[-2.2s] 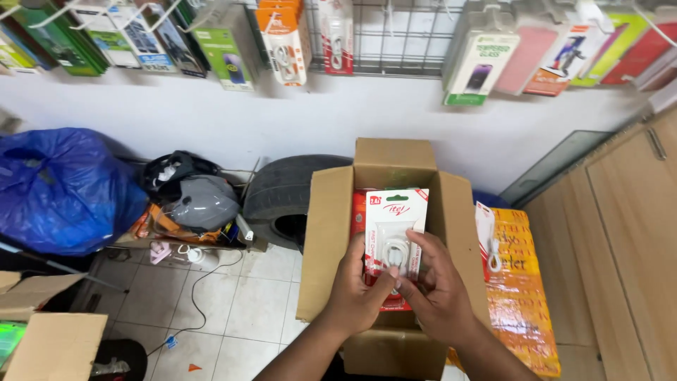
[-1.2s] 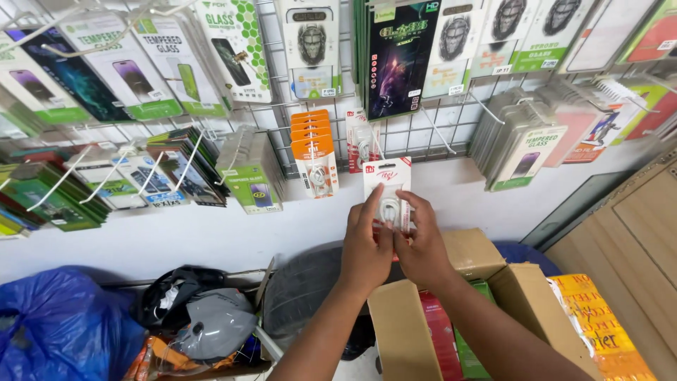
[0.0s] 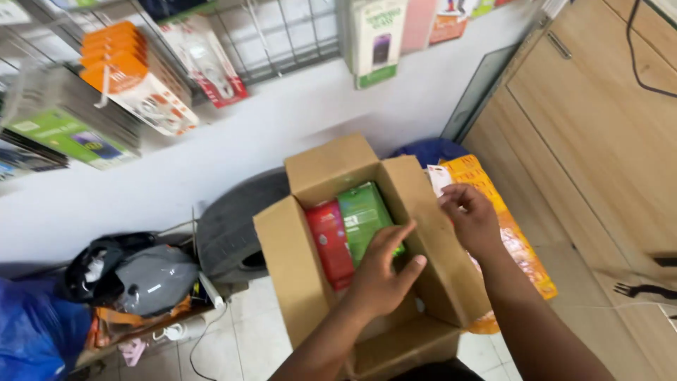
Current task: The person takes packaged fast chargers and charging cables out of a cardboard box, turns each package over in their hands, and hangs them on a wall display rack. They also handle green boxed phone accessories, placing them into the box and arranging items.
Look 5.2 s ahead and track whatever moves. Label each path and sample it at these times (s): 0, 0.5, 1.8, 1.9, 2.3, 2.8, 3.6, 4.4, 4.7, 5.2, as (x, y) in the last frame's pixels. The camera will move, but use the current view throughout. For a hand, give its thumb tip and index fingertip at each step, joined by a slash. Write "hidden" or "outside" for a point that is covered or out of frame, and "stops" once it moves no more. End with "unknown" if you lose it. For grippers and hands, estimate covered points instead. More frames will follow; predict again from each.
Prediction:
red and white cable package: (441, 183) (451, 188) (485, 219) (498, 220) (482, 229) (481, 250) (481, 251) (484, 253) (483, 255) (475, 256)
left hand: (422, 260)/(412, 222) (478, 277)/(467, 265) (524, 253)/(509, 233) (513, 238)/(480, 219) (466, 225)/(491, 218) (460, 244)/(484, 237) (447, 241)/(488, 238) (450, 244)/(489, 238) (449, 242)/(488, 237) (454, 249)/(478, 236)
right hand: (442, 202)/(445, 195) (439, 209)/(470, 189) (485, 235)/(497, 208) (493, 242)/(508, 210) (507, 280)/(517, 227) (518, 234)/(517, 194) (503, 201)/(513, 136) (496, 217)/(506, 155) (497, 230)/(500, 174) (490, 286)/(481, 235)

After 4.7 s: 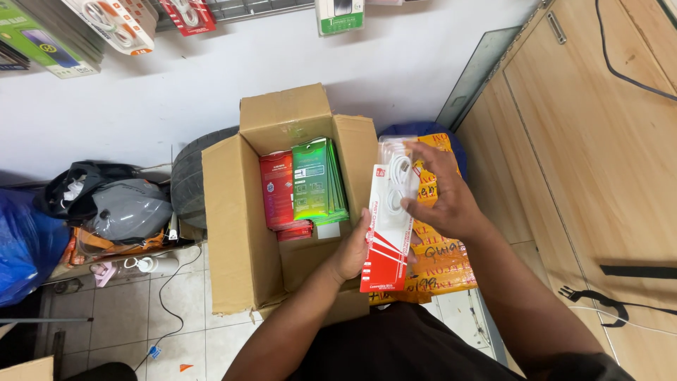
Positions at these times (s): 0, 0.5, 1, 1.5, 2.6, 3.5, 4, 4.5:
red and white cable package: (388, 224) (383, 225) (345, 219) (242, 213) (177, 63) (194, 1) stops
red and white cable package: (396, 155) (396, 155) (396, 155) (396, 155) (396, 155) (396, 155) (396, 155) (416, 169)
open cardboard box: (301, 208) (301, 208) (301, 208) (301, 208) (301, 208) (301, 208) (301, 208) (327, 213)
left hand: (361, 207)/(407, 213) (364, 214)/(399, 210) (343, 237)/(332, 206) (228, 237)/(215, 201) (157, 85)/(128, 35) (261, 131)/(252, 100) (384, 231)/(383, 184) (425, 253)/(409, 240)
right hand: (405, 201)/(416, 143) (392, 258)/(391, 205) (354, 254)/(349, 199) (236, 248)/(234, 195) (164, 86)/(151, 37) (250, 156)/(251, 114) (394, 203)/(393, 185) (397, 197)/(428, 169)

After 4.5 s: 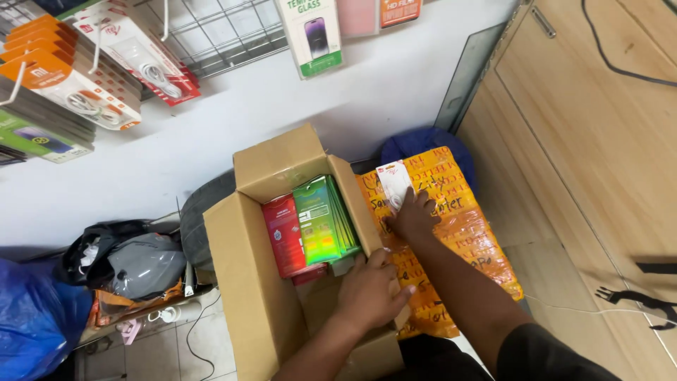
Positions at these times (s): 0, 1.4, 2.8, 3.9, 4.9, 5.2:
red and white cable package: (397, 188) (389, 227) (390, 227) (389, 233) (365, 223) (298, 210)
left hand: (410, 290)/(393, 276) (395, 257)/(394, 228) (376, 258)/(380, 225) (366, 243)/(382, 227) (361, 260)/(352, 233) (287, 251)/(270, 223)
right hand: (382, 221)/(410, 187) (410, 246)/(414, 226) (413, 175)/(433, 116) (404, 213)/(406, 150) (364, 268)/(373, 210) (289, 256)/(287, 199)

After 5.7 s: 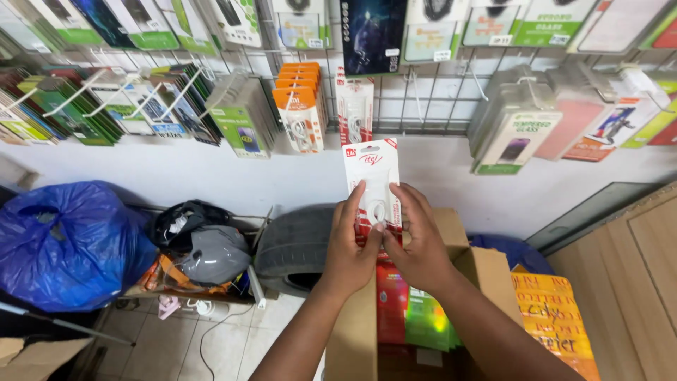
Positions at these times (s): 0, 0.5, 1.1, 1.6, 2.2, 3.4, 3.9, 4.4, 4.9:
red and white cable package: (373, 193) (357, 147) (358, 128) stops
green screen protector sleeve: (427, 317) (427, 317) (427, 317) (427, 317) (438, 289) (470, 323) outside outside outside
left hand: (379, 227)/(361, 182) (354, 171)/(341, 133) (385, 254)/(367, 213) (405, 331)/(400, 295) (406, 334)/(399, 309) (443, 293)/(424, 276) (490, 362)/(536, 358) outside outside
right hand: (382, 229)/(392, 185) (357, 172)/(364, 136) (406, 238)/(413, 212) (409, 330)/(444, 283) (418, 328)/(448, 279) outside/(498, 326) outside/(533, 380) outside outside

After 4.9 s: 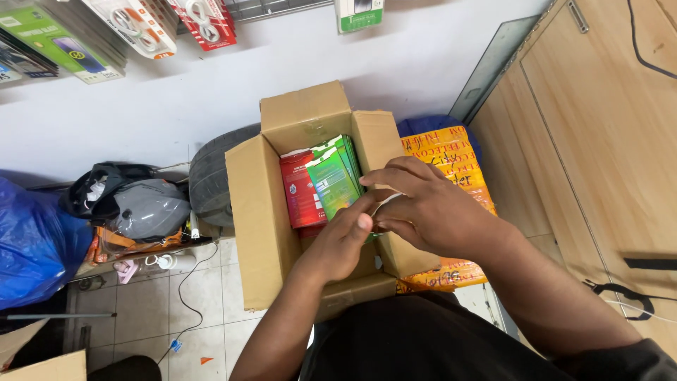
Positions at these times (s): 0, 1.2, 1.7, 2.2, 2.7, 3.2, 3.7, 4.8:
green screen protector sleeve: (379, 215) (390, 247) (405, 221) (418, 212) (431, 184) (407, 166) (400, 152) (400, 152)
green screen protector sleeve: (332, 182) (332, 182) (332, 182) (332, 182) (332, 182) (332, 182) (332, 182) (320, 162)
tan wrapped screen protector: hidden (416, 212) (414, 209) (426, 201) (430, 181) (403, 162) (396, 151) (396, 151)
left hand: (367, 215)/(391, 193) (380, 200)/(378, 180) (386, 196)/(383, 191) (388, 194)/(385, 187) (412, 241)/(397, 228) (412, 242)/(391, 226) (372, 223)/(368, 209) (331, 216)/(338, 172)
right hand: (381, 233)/(378, 224) (409, 208)/(404, 193) (404, 215)/(412, 180) (413, 221)/(407, 204) (437, 179)/(439, 168) (417, 166)/(431, 153) (369, 219)/(378, 188) (372, 219)/(401, 181)

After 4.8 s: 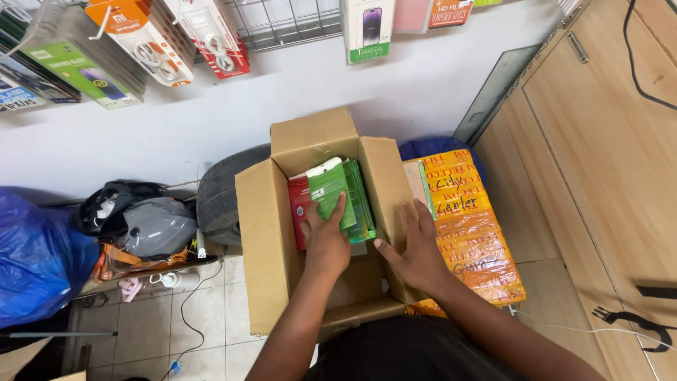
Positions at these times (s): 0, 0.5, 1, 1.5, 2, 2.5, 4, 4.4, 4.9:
green screen protector sleeve: (331, 194) (363, 211) (347, 255) (341, 259) (345, 259) (345, 261) (355, 270) (357, 293) (350, 284)
tan wrapped screen protector: hidden hidden hidden hidden hidden hidden (417, 191) (373, 255) (361, 269)
left hand: (339, 241)/(346, 198) (369, 257)/(356, 217) (319, 223)/(367, 220) (323, 231)/(367, 223) (334, 239)/(377, 237) (340, 246)/(380, 244) (336, 230)/(354, 210) (343, 233)/(348, 231) (352, 240)/(345, 218)
right hand: (380, 245)/(409, 207) (382, 221)/(376, 205) (365, 260)/(368, 219) (368, 230)/(363, 214) (369, 234)/(363, 227) (377, 242)/(363, 237) (443, 153)/(450, 135) (380, 226)/(383, 213) (359, 241)/(371, 211)

